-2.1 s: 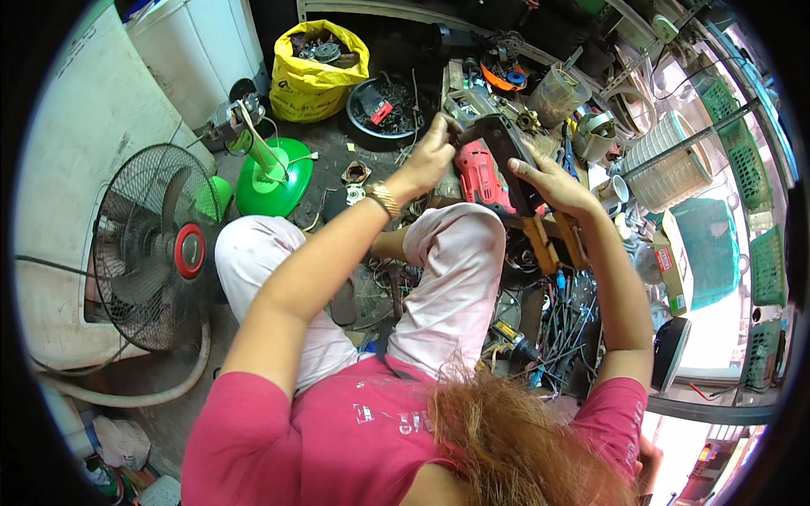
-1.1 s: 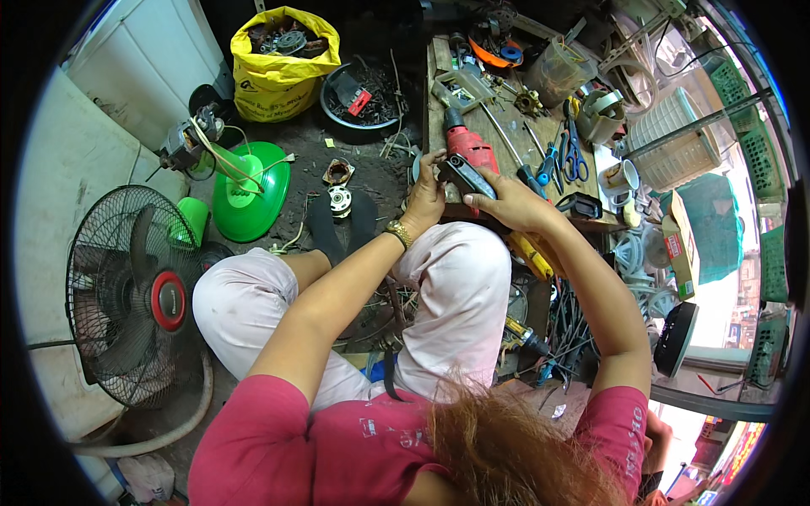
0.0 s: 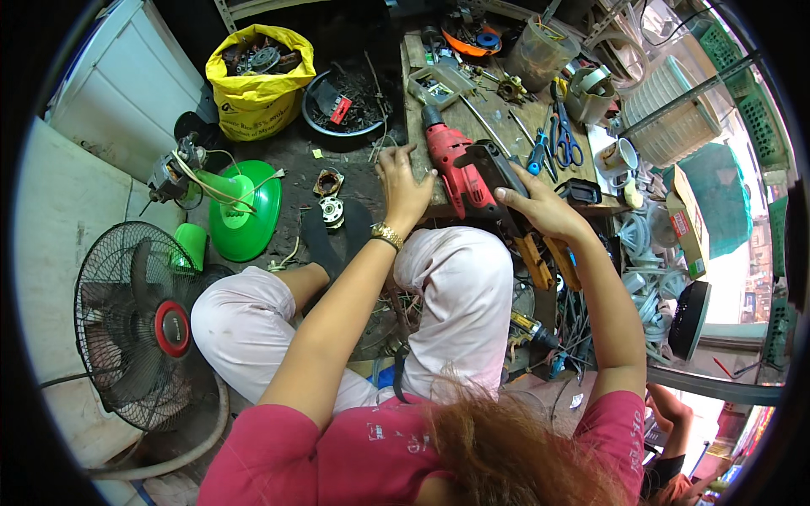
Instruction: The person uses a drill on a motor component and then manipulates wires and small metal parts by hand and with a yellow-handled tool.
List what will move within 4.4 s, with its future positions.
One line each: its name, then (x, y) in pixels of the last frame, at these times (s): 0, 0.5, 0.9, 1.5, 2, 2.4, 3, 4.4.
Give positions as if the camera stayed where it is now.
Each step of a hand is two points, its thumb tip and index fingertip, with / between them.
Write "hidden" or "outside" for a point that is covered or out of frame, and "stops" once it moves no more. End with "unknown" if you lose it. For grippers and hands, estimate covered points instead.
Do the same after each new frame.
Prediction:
yellow-handled hand riveter: (514, 209) (504, 211) (489, 205) (483, 199) (489, 199) (491, 202) (485, 202) (480, 201)
small metal rivet: hidden (406, 176) (406, 175) (415, 165) (420, 164) (430, 169) hidden hidden
left hand: (427, 174)/(410, 142) (420, 179)/(407, 173) (407, 175)/(408, 168) (413, 170)/(416, 167) (413, 167)/(416, 164) (428, 172)/(427, 168) (427, 178)/(426, 174) (422, 177)/(423, 173)
right hand: (495, 190)/(503, 165) (485, 191)/(490, 165) (470, 174)/(469, 162) (472, 171)/(468, 160) (479, 170)/(469, 164) (467, 191)/(473, 168) (457, 192)/(470, 167) (453, 188)/(473, 164)

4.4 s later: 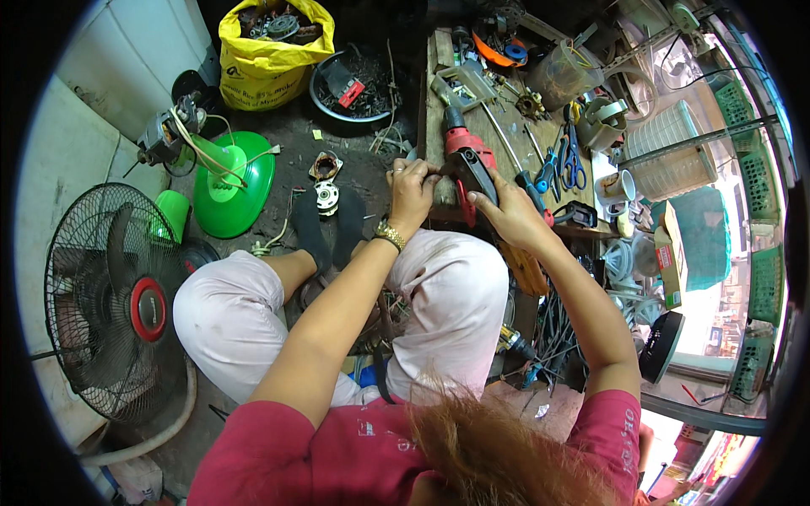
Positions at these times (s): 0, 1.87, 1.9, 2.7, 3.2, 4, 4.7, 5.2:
yellow-handled hand riveter: (494, 213) (485, 211) (488, 209) (506, 142) (382, 202) (363, 225) stops
left hand: (435, 178)/(436, 174) (411, 172)/(416, 163) (412, 168)/(417, 159) (457, 63)/(480, 40) (407, 228)/(353, 203) (388, 240)/(347, 236) (330, 211)/(322, 182) (329, 211)/(331, 180)
right hand: (472, 197)/(490, 175) (454, 208)/(453, 192) (454, 205)/(455, 190) (480, 132)/(488, 111) (348, 134)/(370, 148) (345, 177)/(365, 197) (351, 166)/(363, 190) (352, 170)/(365, 192)

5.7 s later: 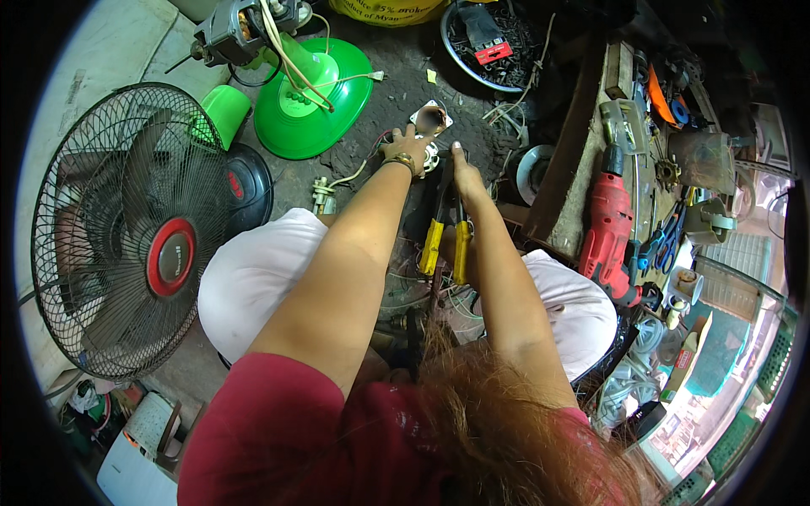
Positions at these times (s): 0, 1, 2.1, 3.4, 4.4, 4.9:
yellow-handled hand riveter: (448, 213) (448, 213) (443, 213) (432, 210) (425, 206) (437, 209)
left hand: (421, 174)/(433, 138) (422, 174)/(434, 135) (436, 198)/(412, 173) (448, 238)/(432, 228) (442, 232)/(424, 222) (448, 228)/(443, 231)
right hand: (456, 143)/(456, 167) (448, 146)/(455, 169) (436, 145)/(459, 170) (418, 148)/(446, 167) (419, 156)/(445, 167) (427, 149)/(447, 157)

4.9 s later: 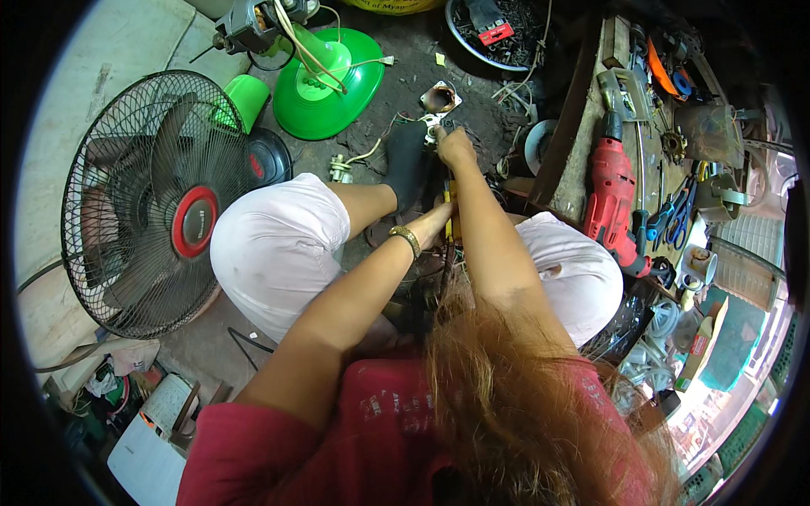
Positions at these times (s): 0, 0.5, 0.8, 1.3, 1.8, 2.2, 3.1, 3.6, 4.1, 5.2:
yellow-handled hand riveter: (449, 183) (447, 187) (443, 184) (437, 178) (443, 189) (449, 182) (436, 185) (443, 190) (441, 193) (615, 364)
left hand: (460, 201)/(456, 206) (458, 211)/(441, 212) (455, 210)/(442, 209) (451, 206)/(443, 212) (453, 212)/(437, 209) (461, 194)/(461, 196) (457, 209)/(437, 194) (458, 202)/(441, 199) (452, 211)/(429, 192) (425, 154)/(423, 125)
right hand: (438, 126)/(458, 135) (438, 131)/(463, 141) (435, 133)/(462, 136) (426, 131)/(454, 132) (432, 135)/(462, 137) (431, 132)/(459, 132) (432, 139)/(463, 132) (430, 131)/(456, 125) (431, 137)/(461, 128) (617, 346)/(661, 305)

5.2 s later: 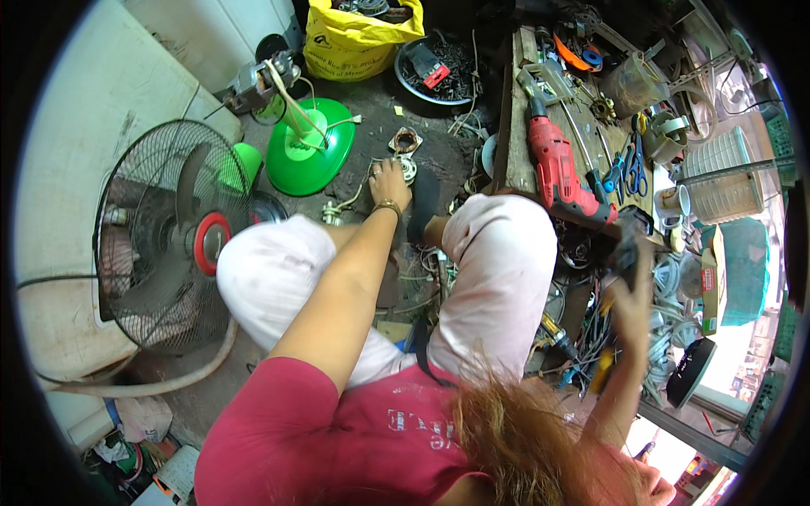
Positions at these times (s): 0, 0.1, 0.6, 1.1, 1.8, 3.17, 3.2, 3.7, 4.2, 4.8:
yellow-handled hand riveter: (616, 297) (564, 318) hidden hidden hidden hidden hidden hidden hidden hidden
round metal motor end cover: (404, 168) (400, 167) (374, 147) (370, 166) (373, 174) (401, 174) (402, 173) (403, 179) (399, 179) (396, 177)
left hand: (399, 188)/(392, 163) (399, 190)/(399, 161) (382, 157)/(376, 149) (366, 170)/(363, 163) (373, 173)/(370, 172) (406, 195)/(402, 181) (406, 196)/(403, 180) (389, 175)/(388, 167) stops
right hand: (610, 278)/(633, 225) (554, 304)/(576, 262) (489, 270)/(497, 241) (475, 257)/(476, 234) (469, 254)/(468, 236) (413, 170)/(419, 169) (413, 171)/(420, 169) (417, 174)/(422, 171) (421, 171)/(425, 166) (462, 219)/(459, 210)

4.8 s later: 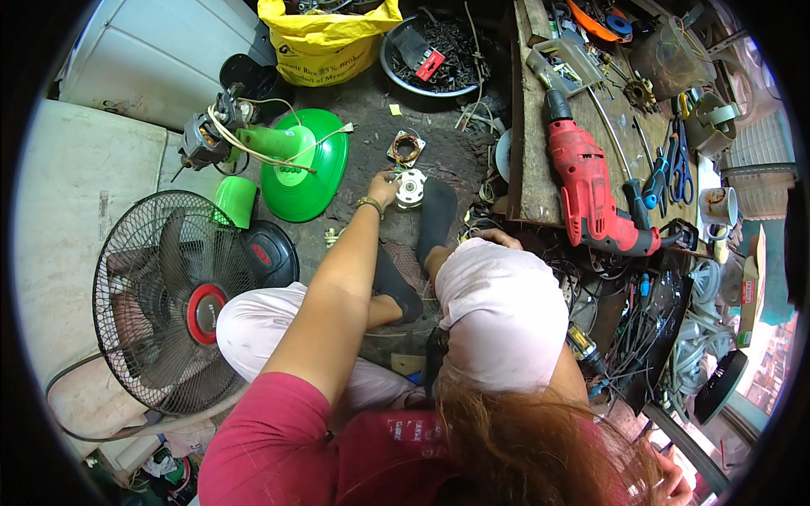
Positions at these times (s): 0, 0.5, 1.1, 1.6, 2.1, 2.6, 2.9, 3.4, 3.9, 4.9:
red electric drill: (581, 177) (581, 177) (581, 177) (584, 179) (582, 177) (586, 178) (584, 178) (584, 174) (579, 132) (442, 174)
right hand: (481, 243)/(477, 231) (496, 262)/(495, 247) (642, 279)/(659, 253) (609, 257)/(625, 192) (606, 247)/(619, 188) (609, 248)/(622, 189) (607, 244)/(622, 187) (611, 240)/(625, 179) (666, 221)/(646, 154) (468, 189)/(465, 167)

